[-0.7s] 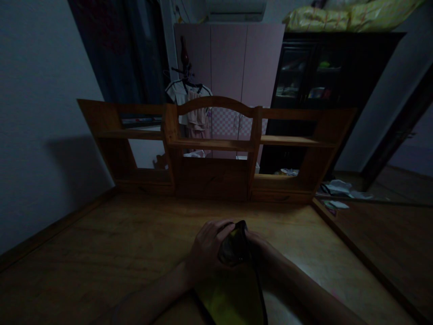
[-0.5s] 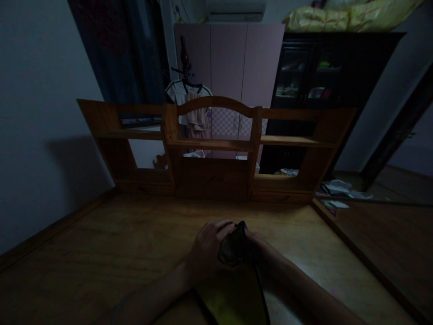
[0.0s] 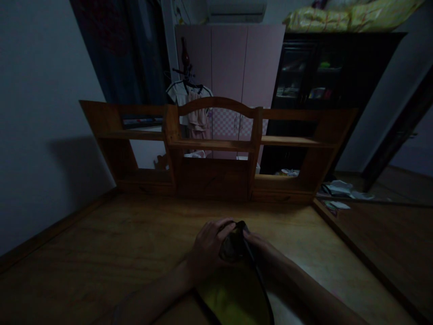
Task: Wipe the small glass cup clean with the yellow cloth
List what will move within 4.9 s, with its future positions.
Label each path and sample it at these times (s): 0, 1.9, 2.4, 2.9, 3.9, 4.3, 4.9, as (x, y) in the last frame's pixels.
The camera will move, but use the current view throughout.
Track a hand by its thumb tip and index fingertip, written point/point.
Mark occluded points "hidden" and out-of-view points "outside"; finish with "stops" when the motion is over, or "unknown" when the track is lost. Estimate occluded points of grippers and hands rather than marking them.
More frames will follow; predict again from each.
small glass cup: (231, 246) (228, 241) (229, 235) (230, 236) (231, 233) stops
yellow cloth with dark trim: (237, 287) (238, 287) (238, 287) (238, 287) (245, 284) stops
left hand: (239, 259)/(235, 225) (226, 248)/(236, 244) (236, 252)/(232, 228) (239, 259)/(230, 215) (238, 255)/(229, 217) (238, 251)/(227, 214) (236, 250)/(228, 214)

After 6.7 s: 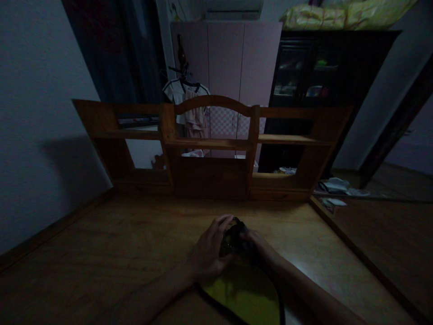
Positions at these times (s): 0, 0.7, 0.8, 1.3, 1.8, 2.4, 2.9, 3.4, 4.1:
small glass cup: (231, 239) (230, 238) (230, 238) (231, 240) (233, 246) (234, 248) (233, 247) (233, 250) (234, 241)
left hand: (235, 255)/(231, 218) (235, 255)/(231, 218) (235, 255)/(231, 218) (236, 255)/(233, 220) (238, 259)/(239, 226) (234, 253)/(242, 231) (238, 259)/(240, 229) (242, 268)/(241, 232) (227, 247)/(242, 241)

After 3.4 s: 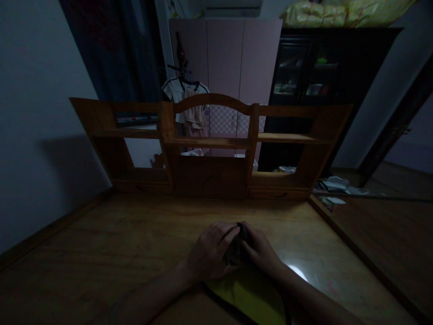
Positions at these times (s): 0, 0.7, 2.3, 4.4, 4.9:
small glass cup: (233, 248) (233, 239) (233, 243) (234, 259) (236, 260)
yellow cloth with dark trim: (248, 290) (247, 287) (247, 284) (254, 298) (256, 299)
left hand: (241, 266)/(241, 230) (227, 246)/(241, 240) (234, 256)/(240, 232) (239, 275)/(254, 264) (240, 280)/(254, 263)

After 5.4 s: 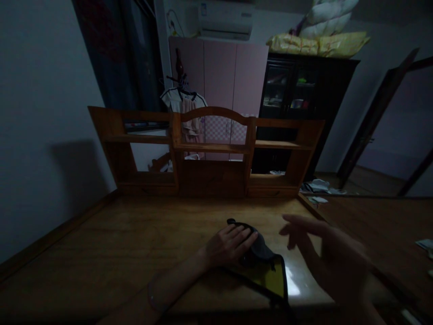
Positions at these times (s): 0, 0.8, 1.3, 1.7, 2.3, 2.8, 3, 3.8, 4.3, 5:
small glass cup: (242, 244) (238, 240) (232, 221) (234, 224) (239, 233) (240, 228) (240, 229) (240, 231) (238, 228) (238, 226)
yellow cloth with dark trim: (261, 266) (258, 270) (246, 254) (243, 250) (251, 263) (251, 261) (252, 262) (254, 263) (252, 261) (248, 261)
left hand: (250, 258)/(257, 236) (250, 254)/(242, 218) (239, 232)/(232, 209) (241, 239)/(235, 210) (246, 250)/(241, 214) (240, 237)/(245, 215) (239, 237)/(244, 216) (244, 237)/(246, 222) (240, 231)/(246, 222) (237, 230)/(247, 224)
right hand: (288, 228)/(281, 219) (245, 229)/(241, 230) (241, 216)/(234, 213) (242, 220)/(235, 215) (243, 226)/(236, 215) (245, 221)/(240, 212) (246, 223)/(241, 214) (249, 239)/(245, 219) (244, 232)/(243, 213) (247, 228)/(242, 213)

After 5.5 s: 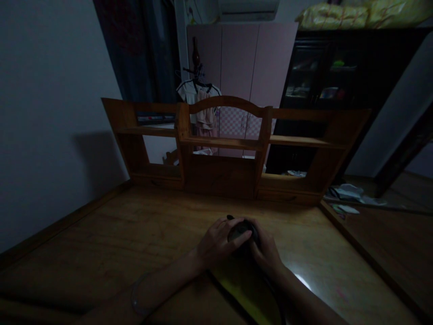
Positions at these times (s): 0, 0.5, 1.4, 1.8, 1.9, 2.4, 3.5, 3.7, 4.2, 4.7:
small glass cup: (239, 235) (239, 235) (239, 230) (238, 232) (237, 231) (232, 225) (234, 225) (236, 227) (240, 234) (243, 236)
left hand: (237, 238)/(250, 234) (236, 237)/(251, 234) (234, 240)/(247, 222) (247, 251)/(240, 215) (246, 249)/(238, 214) (243, 243)/(229, 207) (238, 235)/(235, 210) (235, 235)/(238, 212) (233, 239)/(253, 237) (239, 243)/(256, 245)
right hand: (250, 238)/(243, 220) (249, 237)/(243, 220) (246, 235)/(243, 218) (250, 226)/(246, 233) (251, 224)/(247, 234) (247, 220)/(234, 222) (248, 224)/(236, 224) unknown

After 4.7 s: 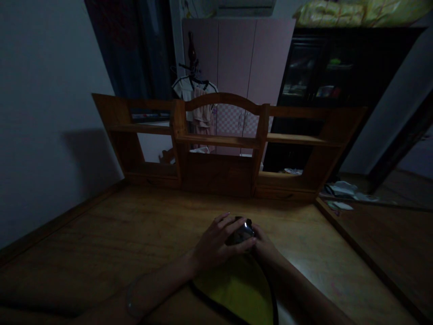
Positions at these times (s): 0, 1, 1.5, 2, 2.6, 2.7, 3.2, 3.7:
small glass cup: (241, 234) (236, 230) (233, 226) (234, 225) (234, 226) (234, 226) (239, 231) (239, 235)
yellow cloth with dark trim: (238, 280) (237, 278) (236, 279) (237, 279) (237, 278) (237, 278) (238, 280) (252, 272)
left hand: (236, 241)/(254, 243) (242, 247)/(239, 214) (239, 245)/(236, 209) (241, 243)/(236, 210) (240, 241)/(235, 209) (239, 241)/(235, 209) (232, 237)/(245, 221) (240, 253)/(245, 216)

